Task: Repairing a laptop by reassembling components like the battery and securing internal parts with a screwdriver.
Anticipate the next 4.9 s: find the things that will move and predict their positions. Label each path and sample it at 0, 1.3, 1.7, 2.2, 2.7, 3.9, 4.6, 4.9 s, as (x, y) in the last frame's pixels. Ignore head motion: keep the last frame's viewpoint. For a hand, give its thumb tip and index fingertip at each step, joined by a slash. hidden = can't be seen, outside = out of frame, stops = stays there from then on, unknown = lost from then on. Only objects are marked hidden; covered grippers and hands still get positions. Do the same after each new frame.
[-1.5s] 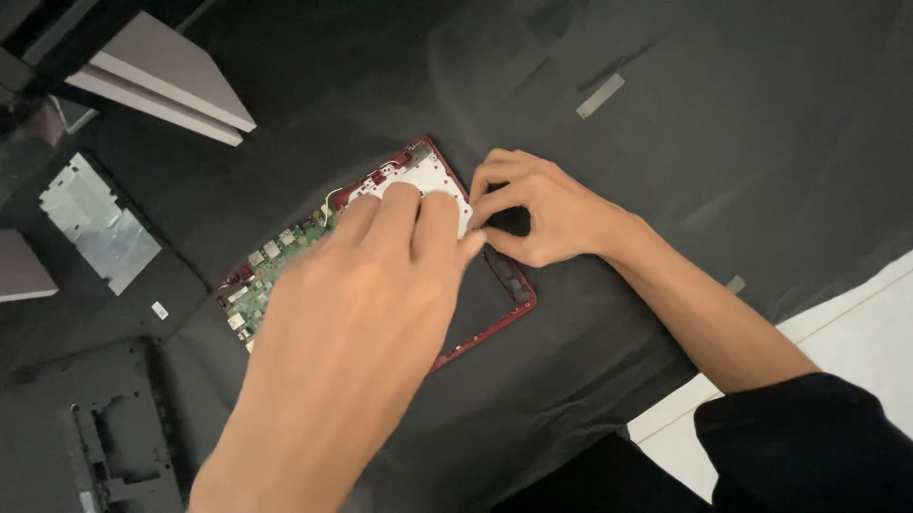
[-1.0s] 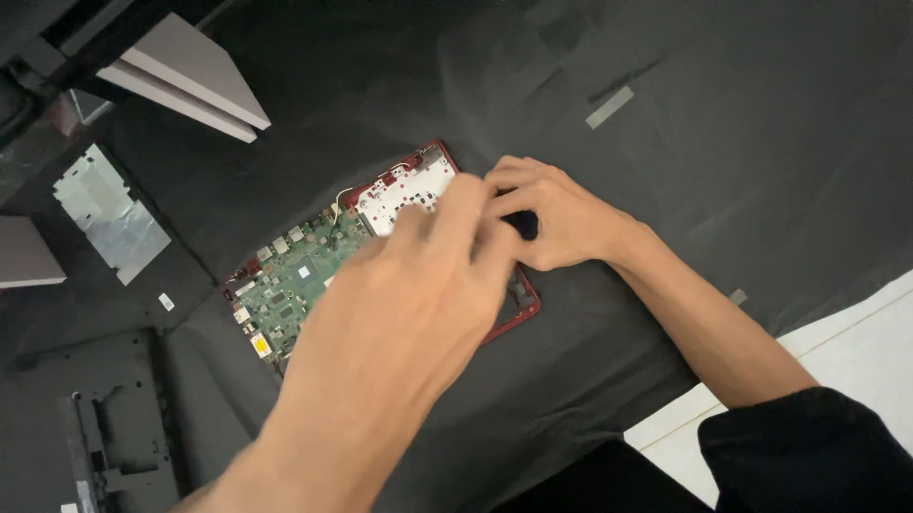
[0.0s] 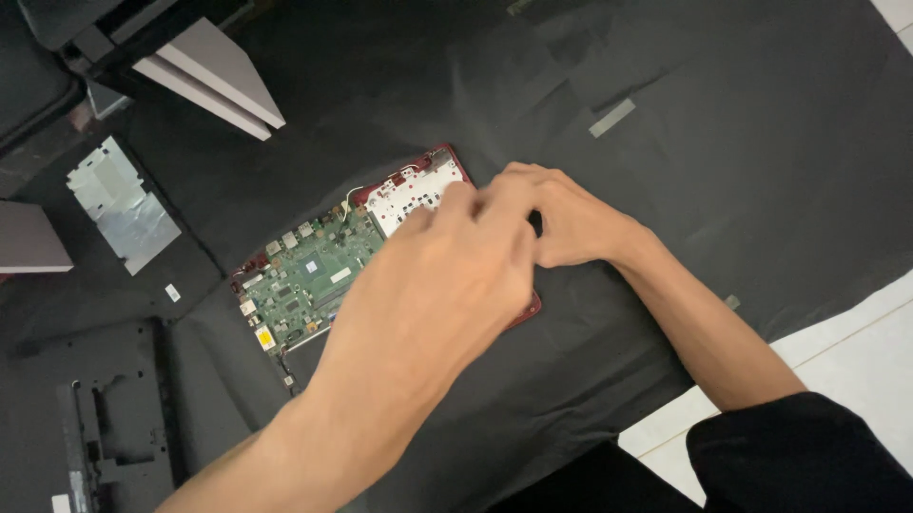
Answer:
black-handled precision screwdriver: hidden (368, 232) (350, 234) (342, 241) (336, 247) (311, 236) (292, 241) (292, 240)
clump of small black screws: hidden (470, 206) (453, 186) (441, 192) (431, 193) (417, 161) (397, 164) (395, 162)
left hand: (456, 258)/(456, 236) (339, 238)/(337, 236) (315, 243)/(314, 253) (295, 249)/(310, 271) (290, 249)/(311, 277) (262, 248)/(279, 259) (245, 252)/(262, 263) (252, 255)/(256, 256)
right hand: (510, 242)/(493, 222) (500, 204)/(500, 195) (474, 194)/(487, 174) (463, 205)/(456, 175) (459, 211)/(445, 194) (491, 146)/(505, 134) (469, 159)/(469, 145) (464, 156)/(462, 140)

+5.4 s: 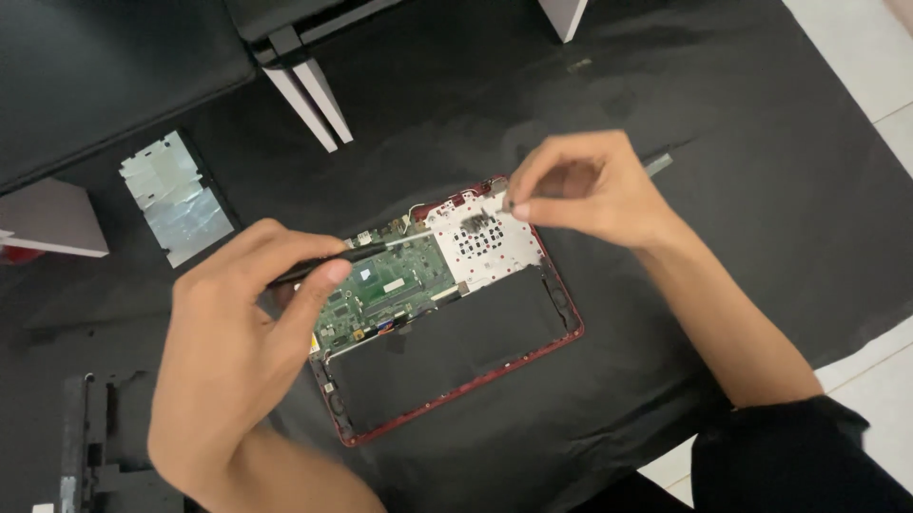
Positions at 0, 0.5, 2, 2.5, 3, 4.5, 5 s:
black-handled precision screwdriver: (371, 249) (423, 249) (427, 253) (424, 250) (437, 233) hidden hidden
clump of small black screws: (475, 222) (510, 233) (505, 240) (508, 232) (515, 237) (553, 257) (554, 259)
left hand: (347, 264)/(335, 245) (400, 251)/(392, 247) (404, 258)/(395, 247) (402, 256)/(388, 248) (421, 238)/(408, 205) (516, 278)/(503, 255) (524, 295)/(516, 267)
right hand: (522, 213)/(522, 198) (545, 239)/(548, 228) (533, 245)/(533, 235) (537, 240)/(540, 229) (532, 245)/(534, 235) (541, 213)/(532, 206) (538, 215)/(529, 208)

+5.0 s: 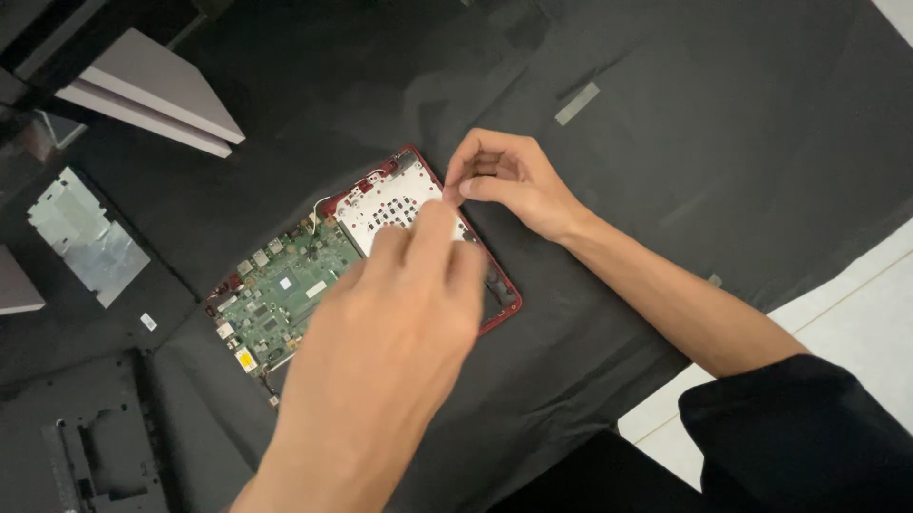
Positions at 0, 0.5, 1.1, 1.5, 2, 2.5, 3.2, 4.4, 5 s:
clump of small black screws: (456, 248) (462, 248) (418, 235) (401, 240) (413, 247) (420, 255) (433, 253) stops
left hand: (436, 291)/(418, 263) (443, 276)/(404, 269) (292, 246)/(281, 252) (284, 250)/(273, 255) (302, 250)/(289, 255) (308, 253)/(298, 251) (309, 247)/(299, 249) (299, 250)/(297, 263) (294, 249)/(290, 261)
right hand: (466, 187)/(456, 181) (465, 186)/(455, 182) (471, 239)/(457, 231) (470, 244)/(466, 237) (472, 244)/(470, 235) (459, 230)/(455, 222) (464, 215)/(455, 211) (458, 268)/(451, 243) (459, 261)/(457, 240)

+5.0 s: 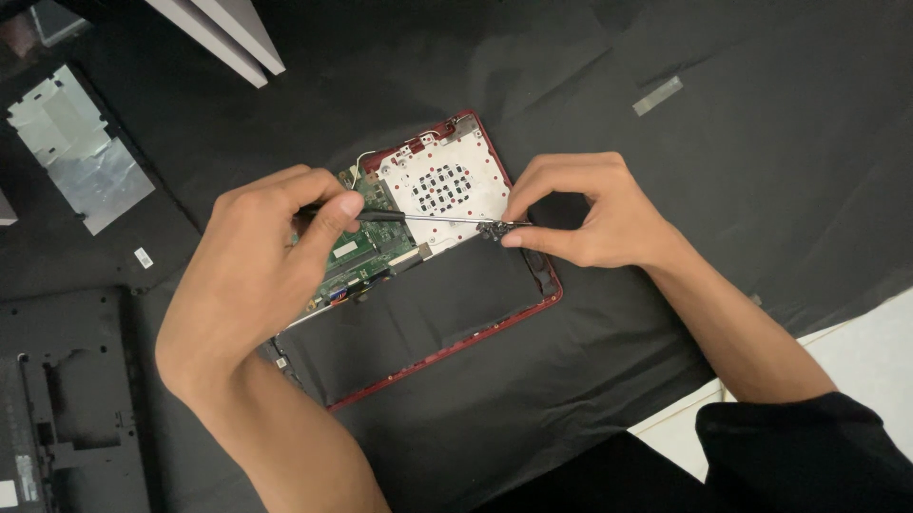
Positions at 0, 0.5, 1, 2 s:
right hand: (510, 241)/(512, 218) (512, 235)/(516, 216) (513, 219)/(516, 201) (512, 232)/(509, 205)

